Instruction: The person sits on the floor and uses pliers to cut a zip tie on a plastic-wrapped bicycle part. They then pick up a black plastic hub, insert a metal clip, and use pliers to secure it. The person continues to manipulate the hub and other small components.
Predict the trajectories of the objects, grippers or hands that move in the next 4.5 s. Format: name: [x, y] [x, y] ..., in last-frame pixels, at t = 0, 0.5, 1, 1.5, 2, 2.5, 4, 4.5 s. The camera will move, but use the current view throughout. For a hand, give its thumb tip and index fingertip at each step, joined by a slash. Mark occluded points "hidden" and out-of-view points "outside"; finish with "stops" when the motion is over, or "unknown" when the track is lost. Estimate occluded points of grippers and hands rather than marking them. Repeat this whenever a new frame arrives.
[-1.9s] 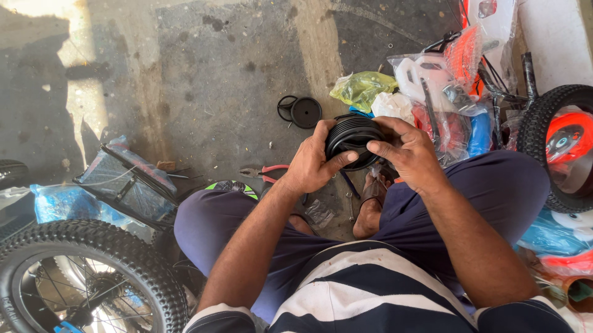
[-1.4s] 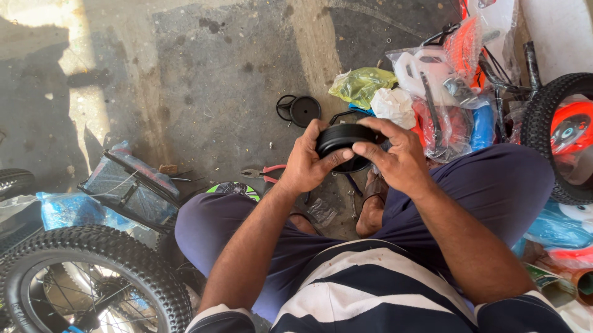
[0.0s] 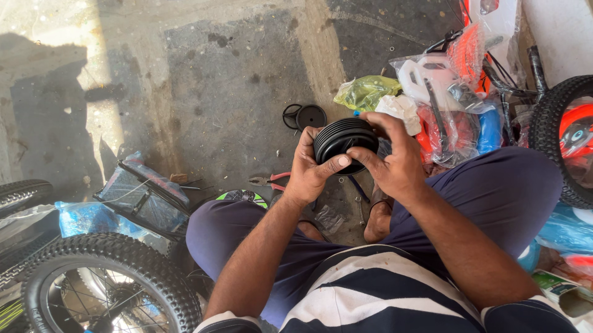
black ribbed training wheel with bracket: [346, 143] [348, 142] [346, 143] [340, 139] [341, 140] [346, 144] [347, 168] [347, 167]
black three-spoke hubcap: [349, 152] [361, 149] [365, 146] [381, 151] [378, 150] [365, 156] [349, 177] [349, 179]
left hand: [345, 158]/[330, 139] [350, 170]/[345, 130] [332, 147]/[345, 133] [325, 143]/[337, 126] [323, 143]/[335, 128] [325, 143]/[339, 140] [362, 178]/[339, 164] [359, 173]/[337, 163]
right hand: [350, 155]/[368, 119] [348, 154]/[366, 134] [360, 150]/[368, 133] [397, 142]/[382, 132] [393, 140]/[381, 131] [361, 156]/[370, 139] [349, 167]/[350, 144] [352, 166]/[351, 141]

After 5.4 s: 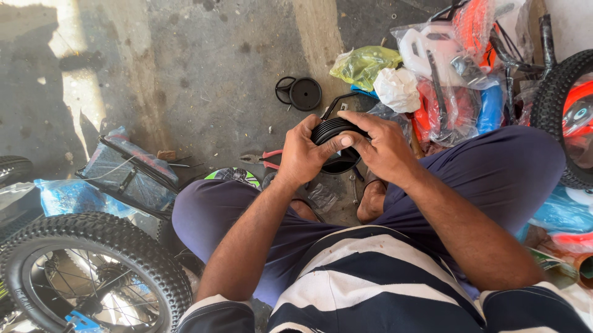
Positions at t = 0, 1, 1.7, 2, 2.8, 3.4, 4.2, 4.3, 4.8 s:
black ribbed training wheel with bracket: [337, 143] [346, 121] [345, 125] [338, 123] [348, 116] [352, 116] [351, 120] [349, 120] [361, 115]
black three-spoke hubcap: [339, 154] [352, 131] [360, 137] [401, 129] [376, 150] [360, 121] [355, 128] [353, 126] [364, 122]
left hand: [350, 141]/[327, 140] [360, 145]/[327, 121] [326, 118]/[332, 125] [316, 116]/[319, 128] [329, 124]/[330, 126] [351, 147]/[338, 121] [352, 137]/[334, 121] [348, 133]/[333, 122] [360, 142]/[344, 107]
right hand: [344, 136]/[343, 111] [368, 132]/[383, 111] [352, 141]/[363, 122] [419, 129]/[401, 112] [391, 143]/[381, 130] [357, 151]/[368, 131] [344, 153]/[374, 108] [341, 154]/[372, 108] [354, 148]/[385, 111]

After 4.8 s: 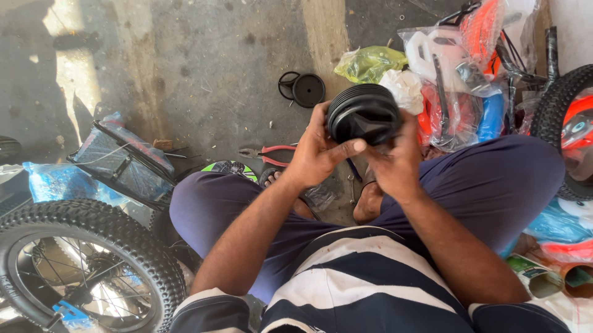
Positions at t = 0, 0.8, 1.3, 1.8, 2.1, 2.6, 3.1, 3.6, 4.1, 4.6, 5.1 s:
black ribbed training wheel with bracket: [363, 115] [357, 153] [343, 184] [330, 205] [333, 206] [331, 205] [328, 203] [325, 195] [319, 175] [313, 186] [325, 194]
black three-spoke hubcap: [366, 122] hidden hidden hidden hidden hidden hidden hidden [323, 186] [316, 195] [326, 202]
left hand: [362, 142]/[346, 106] [354, 172]/[353, 120] [329, 192]/[335, 161] [310, 183]/[323, 183] [316, 177]/[326, 184] [319, 175]/[326, 182] [313, 172]/[322, 183] [296, 169]/[313, 173] [286, 175]/[290, 166] [316, 190]/[305, 169] [316, 193]/[317, 178]
right hand: [354, 148]/[386, 112] [391, 162]/[388, 150] [359, 164]/[348, 157] [338, 183]/[329, 177] [335, 176]/[334, 189] [332, 173]/[338, 193] [330, 171]/[335, 188] [344, 166]/[333, 168] [333, 183]/[330, 157] [325, 190]/[320, 163] [325, 191]/[322, 173]

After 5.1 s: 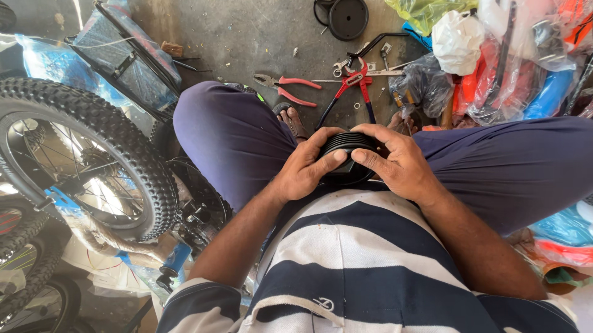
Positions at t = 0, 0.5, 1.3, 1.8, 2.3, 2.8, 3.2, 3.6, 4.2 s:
black ribbed training wheel with bracket: [352, 156] [352, 162] [352, 158] [361, 151] [356, 160] [357, 155] [367, 152] [372, 129] [360, 88]
black three-spoke hubcap: [351, 166] hidden hidden [360, 161] [362, 161] [364, 161] [366, 162] [372, 134] [348, 88]
left hand: [343, 153]/[346, 136] [360, 164]/[342, 149] [358, 168]/[343, 138] [350, 159]/[345, 133] [366, 176]/[347, 147] [364, 163]/[354, 135] [353, 152]/[347, 132] [356, 150]/[350, 116] [371, 138]/[344, 47]
right hand: [354, 154]/[353, 133] [352, 156]/[353, 137] [359, 153]/[359, 134] [364, 150]/[365, 123] [354, 159]/[356, 130] [362, 149]/[366, 128] [368, 144]/[373, 126] [391, 112]/[385, 102] [369, 130]/[365, 122]

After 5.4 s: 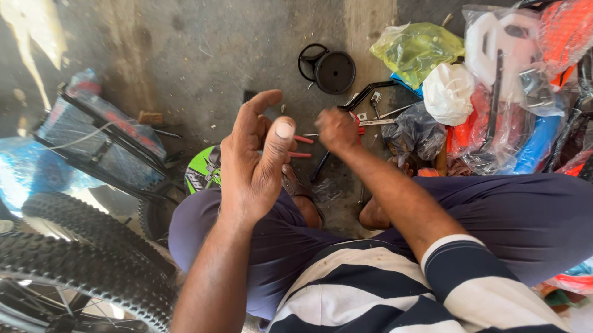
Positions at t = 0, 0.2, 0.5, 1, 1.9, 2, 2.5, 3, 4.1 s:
black ribbed training wheel: [335, 72] [335, 72] [335, 72] [335, 69] [367, 138] [375, 142] [350, 140] [337, 133] [332, 129]
black slotted metal bracket: [371, 87] [383, 85] [354, 96] [274, 153] [326, 182] [316, 187] [271, 212] [232, 233] [227, 229]
left hand: [288, 122]/[278, 95] [307, 123]/[289, 95] [304, 123]/[281, 96] [309, 148]/[293, 111] [330, 155]/[335, 138] [335, 160]/[344, 143] [354, 187]/[340, 122] [329, 144]/[313, 114] [328, 140]/[312, 115]
right hand: [320, 122]/[321, 121] [358, 108]/[359, 105] [344, 102]/[343, 97] [331, 96]/[334, 46] [360, 194]/[396, 103] [430, 133]/[381, 135] [345, 153]/[346, 148] [377, 108]/[376, 109] [376, 137]/[379, 135]

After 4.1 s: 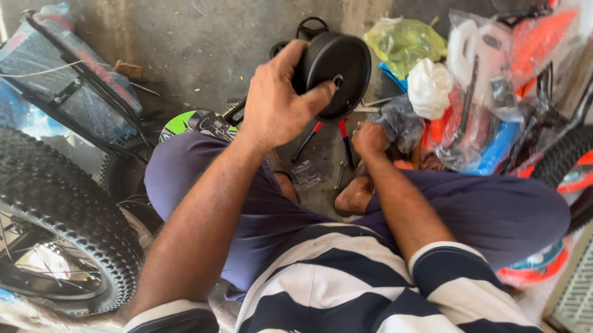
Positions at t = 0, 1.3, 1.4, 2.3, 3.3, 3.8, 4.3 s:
black ribbed training wheel: [334, 76] [334, 95] [334, 96] [335, 103] [314, 52] [321, 56] [355, 92]
black slotted metal bracket: [237, 109] [240, 98] [240, 98] [239, 115] [223, 101] [219, 92] [233, 87]
pink-handled pliers: hidden hidden hidden hidden hidden [340, 170] [397, 191]
small metal nut: hidden hidden [355, 94] [344, 98] [317, 64] hidden hidden
left hand: [329, 86]/[316, 62] [336, 108]/[330, 66] [337, 109]/[332, 64] [336, 101]/[327, 64] [313, 53]/[300, 46] [321, 47]/[300, 41] [343, 84]/[323, 66]
right hand: [357, 130]/[359, 130] [361, 89]/[353, 81] [360, 88]/[358, 79] [373, 98]/[357, 84] [270, 125]/[262, 107] [347, 188]/[334, 153] [367, 187]/[345, 179]

